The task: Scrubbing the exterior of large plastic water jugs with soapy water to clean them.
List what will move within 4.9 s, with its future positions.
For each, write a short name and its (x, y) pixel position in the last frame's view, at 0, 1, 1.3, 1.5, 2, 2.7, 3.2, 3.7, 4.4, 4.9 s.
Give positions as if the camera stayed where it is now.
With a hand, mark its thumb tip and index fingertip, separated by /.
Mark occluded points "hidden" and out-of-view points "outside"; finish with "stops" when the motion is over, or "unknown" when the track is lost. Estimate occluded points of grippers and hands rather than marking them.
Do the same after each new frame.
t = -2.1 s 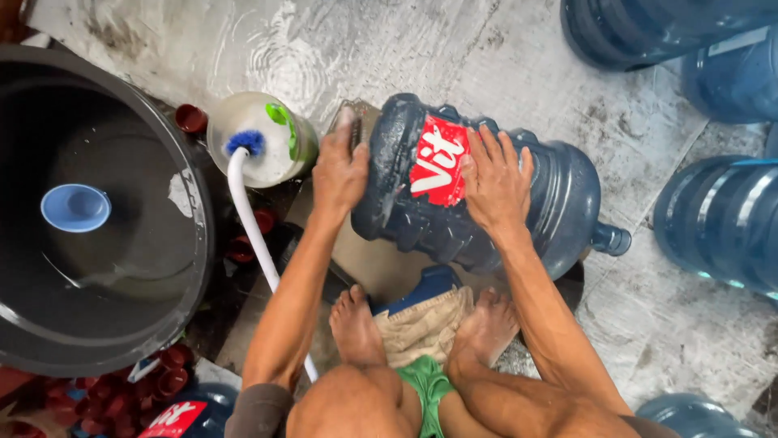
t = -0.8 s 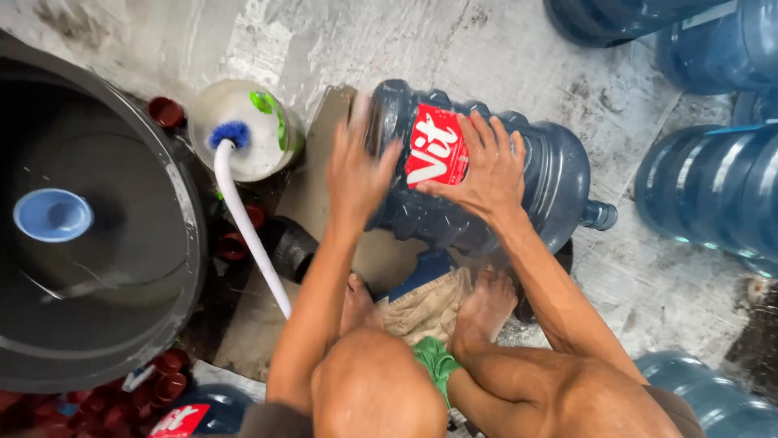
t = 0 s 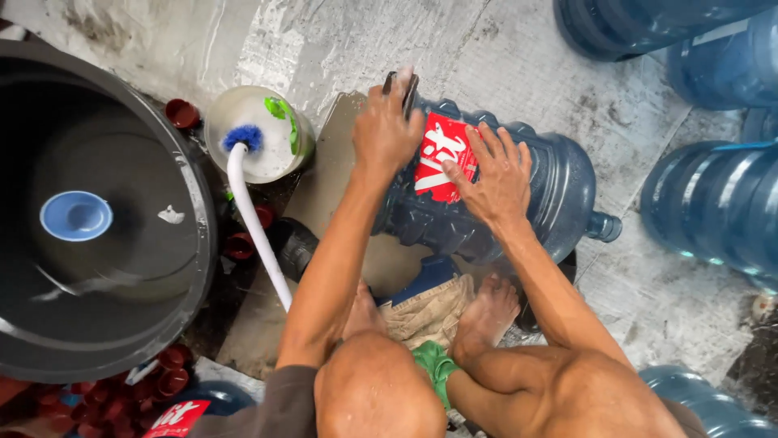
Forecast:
blue water jug with red Vit label: (480, 186) (485, 178) (485, 182) (484, 180) (489, 179) (480, 208) (483, 201) (492, 193) (490, 178) (481, 180)
dark scrubbing sponge: (402, 92) (423, 136) (412, 147) (402, 154) (366, 183) (367, 160) (367, 242) (390, 172) (388, 244) (374, 233)
left hand: (418, 112)/(409, 70) (434, 145)/(422, 103) (418, 159)/(412, 113) (417, 169)/(403, 127) (379, 188)/(353, 149) (378, 163)/(357, 130) (386, 245)/(355, 207) (407, 184)/(397, 142) (399, 249)/(398, 215) (395, 230)/(358, 202)
right hand: (444, 161)/(468, 130) (502, 134)/(490, 114) (502, 136)/(486, 128) (485, 143)/(477, 132) (470, 135)/(463, 123) (411, 210)/(404, 176) (409, 211)/(404, 176) (416, 201)/(417, 167) (439, 138)/(415, 126) (416, 135)/(414, 119)

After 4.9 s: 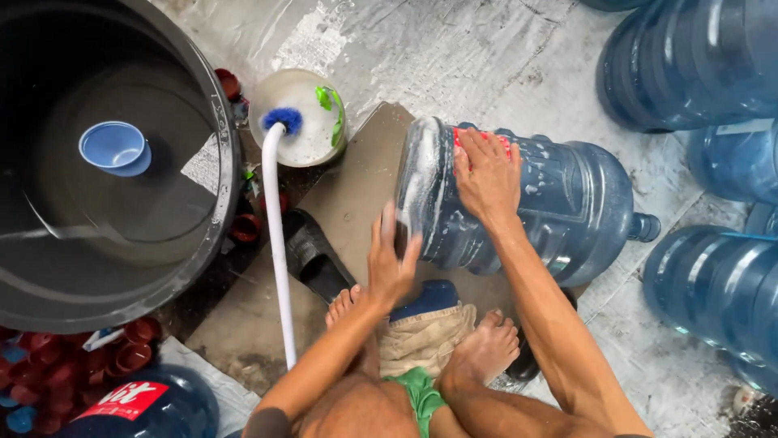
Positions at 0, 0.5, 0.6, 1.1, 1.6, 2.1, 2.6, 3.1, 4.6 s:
blue water jug with red Vit label: (515, 204) (518, 193) (520, 183) (524, 189) (524, 194) (516, 206) (495, 207) (495, 218) (470, 221)
dark scrubbing sponge: (399, 236) (400, 214) (407, 169) (419, 214) (423, 154) (411, 197) (400, 209) (425, 146) (433, 174)
left hand: (420, 238)/(390, 202) (420, 221)/(401, 176) (426, 179)/(401, 131) (437, 216)/(432, 183) (444, 174)/(416, 114) (435, 207)/(408, 158) (413, 217)/(398, 177) (430, 153)/(422, 111) (436, 177)/(439, 150)
right hand: (458, 150)/(457, 135) (455, 133)/(453, 129) (454, 123)/(451, 117) (458, 125)/(453, 122) (565, 115)/(557, 104) (631, 215)/(606, 208) (650, 232)/(642, 228) (648, 255)/(645, 260) (628, 259)/(637, 246)

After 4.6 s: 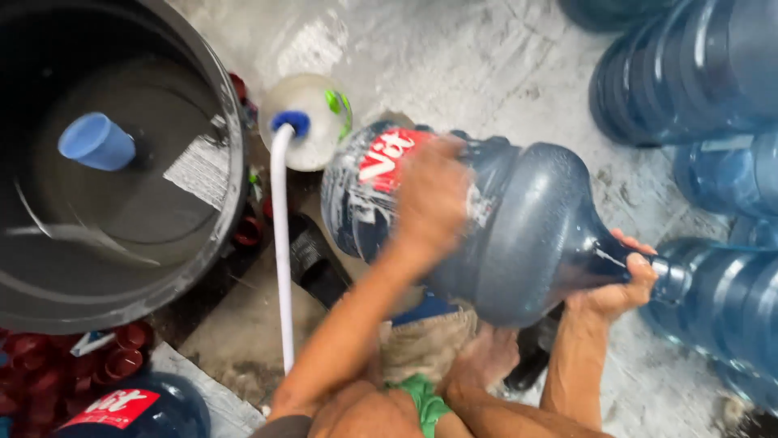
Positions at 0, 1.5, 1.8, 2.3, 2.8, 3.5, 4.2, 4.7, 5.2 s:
blue water jug with red Vit label: (480, 221) (513, 232) (515, 222) (521, 221) (536, 207) (547, 190) (543, 188) (540, 181) (535, 203)
dark scrubbing sponge: (452, 170) (401, 145) (523, 114) (447, 145) (487, 166) (476, 142) (458, 235) (487, 193) (338, 91)
left hand: (456, 174)/(460, 147) (408, 140)/(404, 128) (536, 127)/(536, 102) (470, 153)/(461, 128) (495, 192)/(488, 150) (482, 169)/(476, 124) (473, 240)/(467, 204) (503, 204)/(501, 158) (347, 101)/(328, 93)
right hand: (635, 261)/(643, 250) (685, 295)/(700, 265) (681, 279)/(705, 249) (702, 272)/(719, 254) (710, 265)/(722, 252) (721, 255)/(707, 247) (721, 258)/(705, 239) (712, 248)/(724, 235) (726, 252)/(714, 255)

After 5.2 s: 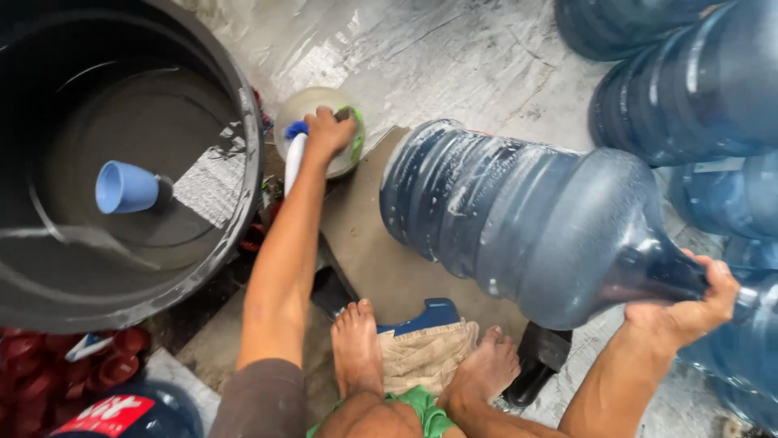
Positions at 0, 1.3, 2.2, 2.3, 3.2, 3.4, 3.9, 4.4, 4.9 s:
blue water jug with red Vit label: (532, 223) (527, 220) (534, 215) (535, 224) (527, 220) (526, 219) (524, 219) (524, 204) (528, 197)
dark scrubbing sponge: (343, 117) (420, 192) (443, 246) (445, 256) (506, 178) (494, 242) (503, 263) (498, 270) (499, 258)
left hand: (351, 126)/(332, 118) (434, 200)/(416, 164) (455, 246)/(448, 214) (456, 252)/(452, 225) (518, 195)/(519, 145) (503, 249)/(505, 204) (513, 274)/(515, 228) (506, 285)/(504, 252) (504, 270)/(504, 236)
right hand: (716, 269)/(705, 271) (708, 271)/(713, 258) (713, 278)/(714, 263) (710, 281)/(713, 271) (702, 273)/(705, 262) (700, 274)/(707, 261) (697, 275)/(706, 264) (699, 252)/(702, 239) (698, 258)/(689, 252)

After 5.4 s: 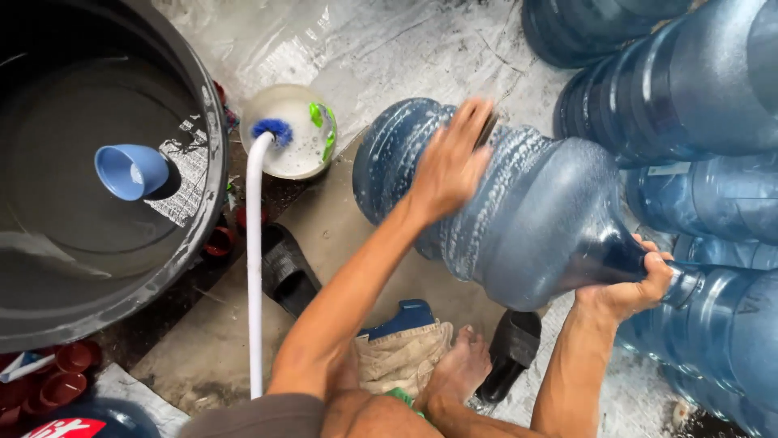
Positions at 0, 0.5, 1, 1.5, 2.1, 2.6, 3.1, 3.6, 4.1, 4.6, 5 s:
blue water jug with red Vit label: (498, 207) (490, 225) (495, 223) (508, 221) (495, 242) (499, 213) (496, 167) (497, 146) (500, 155) (496, 158) (504, 174)
dark scrubbing sponge: (483, 130) (485, 202) (484, 148) (428, 169) (374, 157) (307, 139) (407, 96) (528, 124) (520, 87) (515, 79) (495, 114)
left hand: (486, 148)/(486, 104) (485, 219)/(499, 178) (493, 171)/(511, 134) (434, 185)/(434, 144) (392, 163)/(372, 133) (303, 153)/(301, 133) (410, 124)/(411, 56) (535, 157)/(562, 86) (528, 126)/(555, 69) (530, 106)/(517, 35) (508, 146)/(489, 80)
right hand: (653, 258)/(658, 255) (614, 281)/(607, 285) (594, 287)/(578, 286) (597, 289)/(572, 282) (666, 283)/(659, 271) (670, 209)/(669, 213) (612, 127)/(636, 106) (596, 89)/(609, 87) (606, 73)/(614, 77) (640, 111)/(659, 120) (634, 161)/(667, 153)

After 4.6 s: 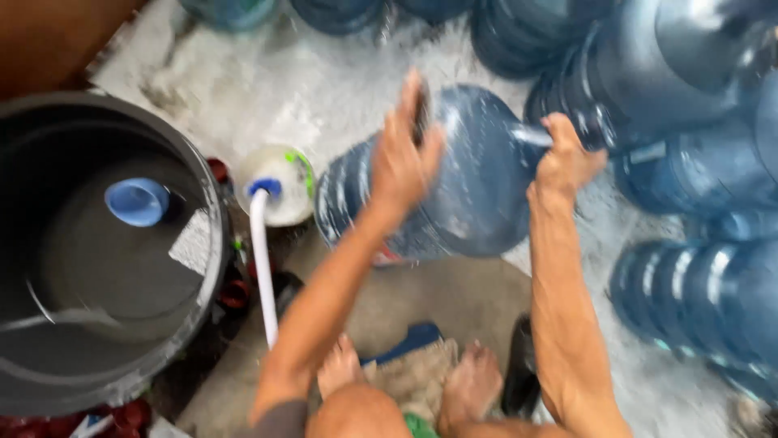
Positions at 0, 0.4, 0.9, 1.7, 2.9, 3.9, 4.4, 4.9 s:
blue water jug with red Vit label: (438, 180) (442, 193) (437, 206) (420, 228) (445, 210) (422, 205) (431, 201) (429, 214)
dark scrubbing sponge: (421, 117) (403, 151) (404, 208) (426, 142) (429, 185) (460, 239) (469, 276) (428, 186)
left hand: (441, 134)/(410, 83) (421, 174)/(391, 125) (420, 219)/(407, 165) (439, 167)/(444, 121) (444, 215)/(448, 162) (463, 269)/(485, 205) (456, 307)/(503, 264) (437, 201)/(441, 140)
right hand: (548, 115)/(566, 119) (549, 160)/(575, 147) (535, 187)/(548, 177) (487, 188)/(508, 172) (566, 195)/(570, 185) (524, 193)/(534, 182) (532, 183)/(557, 175) (528, 226)/(549, 198)

